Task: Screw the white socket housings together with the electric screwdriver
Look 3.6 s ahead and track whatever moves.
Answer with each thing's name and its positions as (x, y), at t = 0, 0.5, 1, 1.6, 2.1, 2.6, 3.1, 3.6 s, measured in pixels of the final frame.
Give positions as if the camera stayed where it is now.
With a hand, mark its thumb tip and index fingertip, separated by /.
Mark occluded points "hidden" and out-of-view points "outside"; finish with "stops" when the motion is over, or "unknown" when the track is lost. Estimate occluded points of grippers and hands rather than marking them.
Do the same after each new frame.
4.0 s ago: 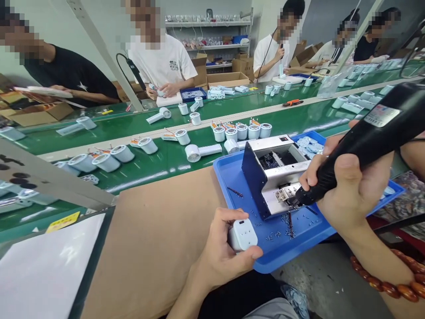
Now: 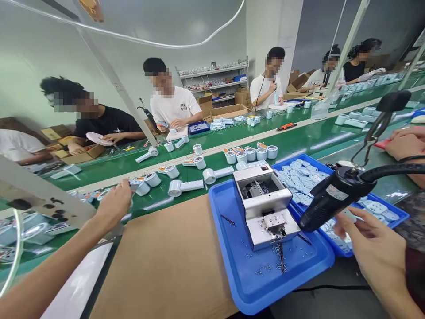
black electric screwdriver: (335, 195) (335, 195) (335, 195) (323, 186) (294, 193) (241, 228) (220, 214) (191, 232)
white plastic housing: hidden (162, 231) (225, 283) (222, 271) (221, 263) (224, 266) stops
pale blue end cap: hidden (286, 288) (235, 287) (229, 271) (227, 262) (231, 265) stops
right hand: (332, 212)/(339, 212) outside/(269, 276) (220, 284)/(242, 265) (303, 201)/(321, 185) (275, 188)/(297, 163) (206, 206)/(246, 156) (187, 167)/(224, 162) (182, 227)/(199, 216)

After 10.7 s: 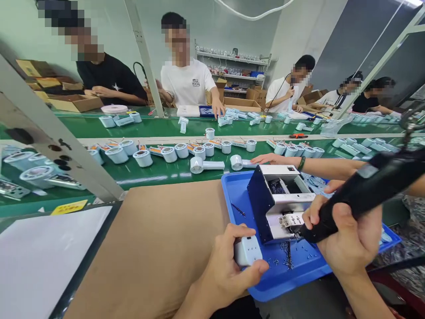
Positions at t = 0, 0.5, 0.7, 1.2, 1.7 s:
black electric screwdriver: (365, 191) (349, 198) (327, 193) (324, 230) (397, 190)
left hand: (265, 266)/(253, 237) (269, 270)/(255, 238) (273, 271)/(257, 241) (276, 278)/(256, 243) (257, 260)/(246, 236)

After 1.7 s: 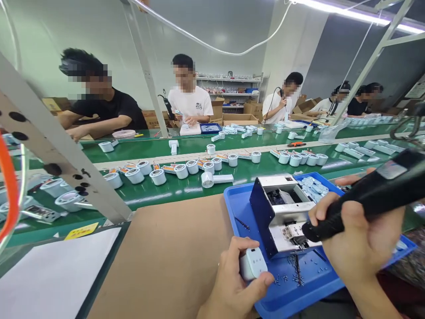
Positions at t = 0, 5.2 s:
black electric screwdriver: (372, 195) (349, 231)
left hand: (263, 275)/(252, 250) outside/(263, 241)
right hand: (337, 193)/(362, 178) (284, 273)/(268, 264)

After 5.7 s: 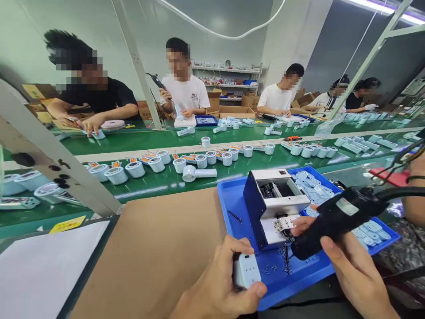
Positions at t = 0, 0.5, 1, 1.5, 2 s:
black electric screwdriver: (339, 217) (343, 183) (325, 222) (282, 223) (284, 241)
white plastic housing: (242, 272) (243, 267) (245, 268) stops
pale blue end cap: (250, 270) (251, 265) (255, 265) (260, 267) (258, 265)
left hand: (260, 294)/(245, 260) (262, 284)/(247, 253) (270, 288)/(252, 254) (276, 296)/(255, 255) (274, 290)/(256, 252)
right hand: (317, 234)/(318, 226) (310, 193)/(333, 180) (356, 193)/(378, 158) (300, 220)/(325, 160) (293, 229)/(321, 174)

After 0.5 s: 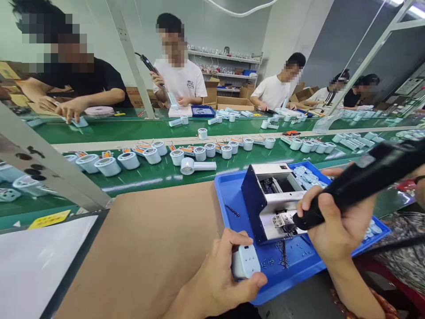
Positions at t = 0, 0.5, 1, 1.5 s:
black electric screwdriver: (362, 180) (348, 225) (305, 229) (308, 251)
pale blue end cap: (250, 261) (253, 260) (258, 262) (257, 260)
left hand: (262, 281)/(246, 249) (270, 284)/(251, 249) (274, 291)/(254, 250) (273, 285)/(254, 247)
right hand: (317, 190)/(343, 176) (392, 193)/(412, 152) (329, 225)/(351, 153) (314, 234)/(342, 170)

